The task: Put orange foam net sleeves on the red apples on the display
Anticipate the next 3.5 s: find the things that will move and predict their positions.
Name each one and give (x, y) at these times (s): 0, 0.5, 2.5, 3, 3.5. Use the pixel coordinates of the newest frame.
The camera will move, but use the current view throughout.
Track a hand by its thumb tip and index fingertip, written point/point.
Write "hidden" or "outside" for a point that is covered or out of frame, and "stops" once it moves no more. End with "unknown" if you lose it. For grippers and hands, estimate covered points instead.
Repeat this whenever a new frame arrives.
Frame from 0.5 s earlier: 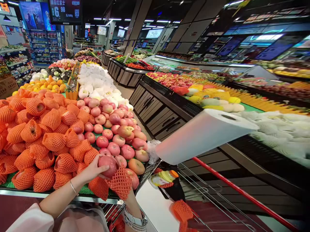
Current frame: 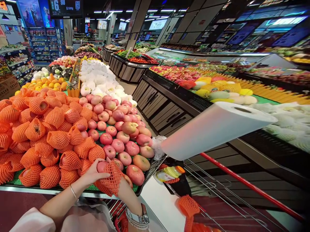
red apple: (103, 168) (101, 169) (93, 165) (97, 166) (97, 165)
orange foam net sleeve: hidden (105, 174) (93, 176) (97, 176) (96, 175)
left hand: (111, 174)/(106, 163) (99, 159)/(97, 159) unknown

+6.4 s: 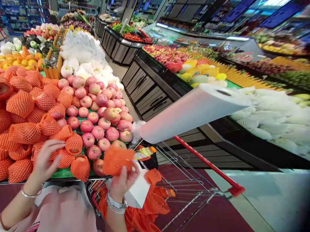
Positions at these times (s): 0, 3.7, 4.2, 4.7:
red apple: (62, 123) (62, 123) (64, 116) (64, 114)
orange foam net sleeve: (118, 160) hidden (91, 169) (96, 168)
left hand: (58, 153)/(63, 144) (77, 200)/(89, 181) (70, 121)/(70, 120) (74, 125)/(70, 123)

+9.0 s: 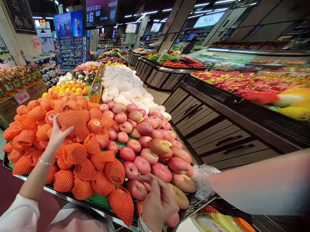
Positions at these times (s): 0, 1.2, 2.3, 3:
red apple: (71, 121) (64, 111) stops
orange foam net sleeve: (73, 121) (67, 109) stops
red apple in orange foam net: (101, 140) (102, 140) (104, 149) (101, 150)
left hand: (74, 126)/(65, 115) (90, 139)/(91, 130) (100, 157)/(100, 150) (100, 158)/(92, 138)
right hand: (152, 179)/(146, 178) (103, 148)/(104, 133) (104, 160)/(114, 147) (106, 160)/(113, 147)

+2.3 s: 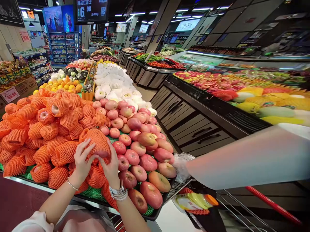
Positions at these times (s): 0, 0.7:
left hand: (93, 152)/(94, 145) (94, 153)/(86, 134)

